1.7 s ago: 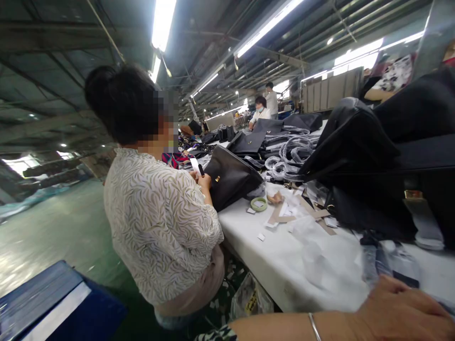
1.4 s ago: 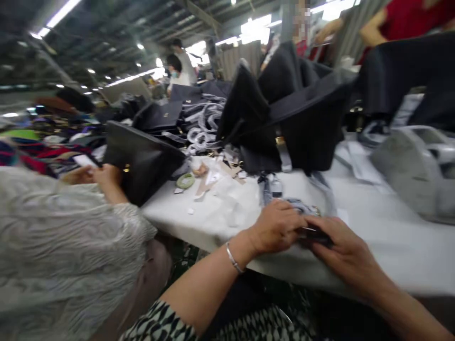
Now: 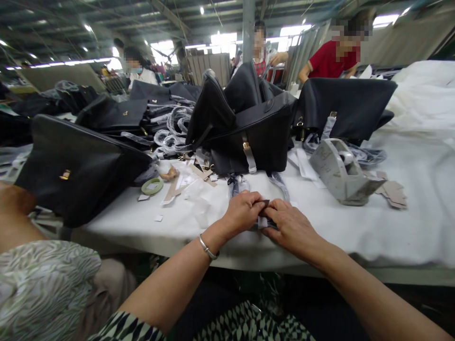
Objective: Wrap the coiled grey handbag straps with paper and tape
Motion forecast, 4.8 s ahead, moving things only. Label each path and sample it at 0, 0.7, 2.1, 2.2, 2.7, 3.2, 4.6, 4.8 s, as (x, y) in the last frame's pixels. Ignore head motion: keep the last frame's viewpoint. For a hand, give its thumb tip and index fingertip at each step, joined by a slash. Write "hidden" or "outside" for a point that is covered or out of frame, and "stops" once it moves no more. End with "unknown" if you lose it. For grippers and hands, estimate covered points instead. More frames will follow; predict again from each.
coiled grey strap: (263, 213) (261, 208) (265, 210) (263, 212) (261, 208) (261, 208) (262, 201) (259, 197)
white paper strip: (262, 222) (269, 220) (267, 226) (265, 226) (263, 219) (262, 219) (262, 210) (259, 206)
piece of clear tape: hidden hidden hidden hidden hidden hidden (340, 206) (265, 216)
left hand: (263, 204)/(262, 211) (265, 224)/(267, 227) (268, 227)/(269, 224) (267, 229)/(270, 222) (259, 224)/(264, 215) (259, 224)/(263, 217) (263, 217)/(261, 210) (265, 213)/(260, 207)
right hand: (267, 228)/(262, 215) (265, 230)/(267, 218) (271, 229)/(266, 219) (271, 230)/(266, 219) (309, 215)/(301, 195) (364, 164)/(368, 175) (336, 203)/(336, 212) (273, 216)/(273, 229)

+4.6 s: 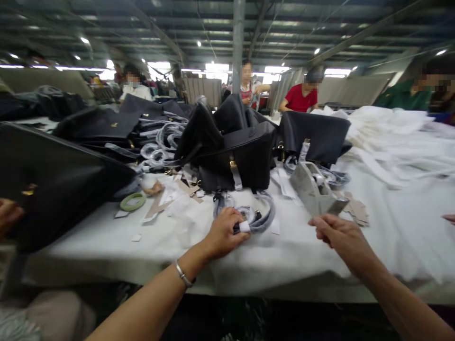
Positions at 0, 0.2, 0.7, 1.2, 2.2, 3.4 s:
coiled grey strap: (245, 218) (242, 213) (244, 213) (243, 211) (246, 211) (234, 202)
white paper strip: (245, 226) (242, 223) (245, 221) (243, 219) (244, 220) (232, 204)
piece of clear tape: (311, 222) (246, 233) (248, 229) (247, 228) (249, 229) hidden
left hand: (245, 233)/(243, 227) (247, 230)/(243, 224) (247, 228)/(243, 223) (249, 227)/(242, 222) (247, 229)/(242, 221) (237, 207)/(234, 207)
right hand: (308, 218)/(309, 227) (254, 232)/(254, 246) (248, 227)/(248, 239) (246, 226)/(249, 236) (247, 234)/(249, 236) (247, 211)/(246, 206)

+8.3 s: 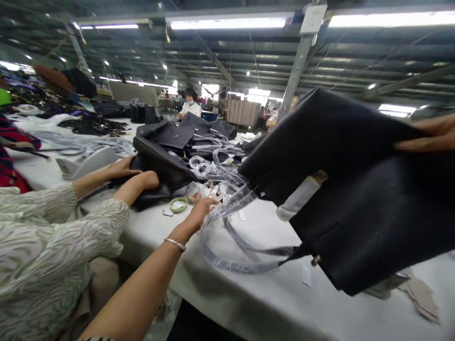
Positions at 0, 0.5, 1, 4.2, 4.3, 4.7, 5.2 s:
black handbag with wrapped handles: hidden hidden (301, 198) (295, 205) stops
coiled grey strap: hidden hidden hidden hidden hidden (290, 266) (280, 248)
left hand: (218, 209)/(218, 205) (250, 221)/(250, 198) (259, 241)/(254, 242) unknown

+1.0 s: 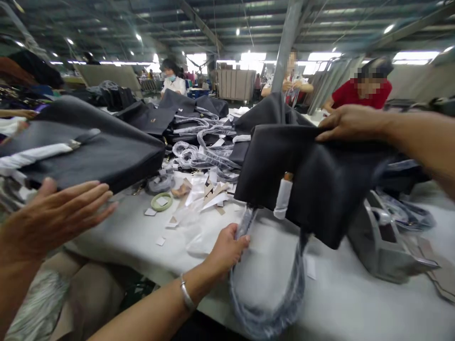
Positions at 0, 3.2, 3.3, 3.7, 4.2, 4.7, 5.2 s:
black handbag with wrapped handles: (302, 180) (295, 188) stops
coiled grey strap: hidden hidden hidden (289, 262) (276, 245) (271, 262) (270, 270)
right hand: (321, 119)/(320, 136) (266, 254)/(270, 257) (272, 257)/(259, 248) (289, 285)/(284, 273) (279, 260)/(274, 250) (274, 285)/(268, 277) (274, 299)/(264, 287)

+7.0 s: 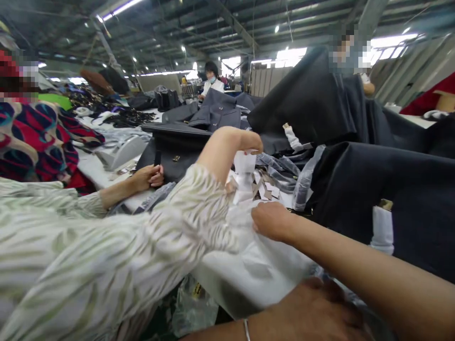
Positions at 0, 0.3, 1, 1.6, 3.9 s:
coiled grey strap: (338, 289) (339, 288) (398, 328) (425, 330) (362, 290)
brown and white paper strip: hidden (257, 204) outside outside hidden
left hand: outside outside outside/(369, 338) outside (351, 321)/(348, 309)
right hand: (255, 223)/(256, 221) (277, 220)/(273, 223) outside outside (393, 318)/(380, 324)

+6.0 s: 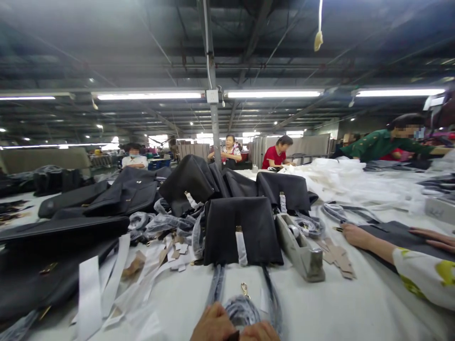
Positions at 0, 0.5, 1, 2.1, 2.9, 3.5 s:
coiled grey strap: (242, 313) (237, 309) (237, 309) (237, 276) (238, 297) (241, 308)
brown and white paper strip: (235, 336) (232, 339) outside (225, 299) (233, 318) (238, 324)

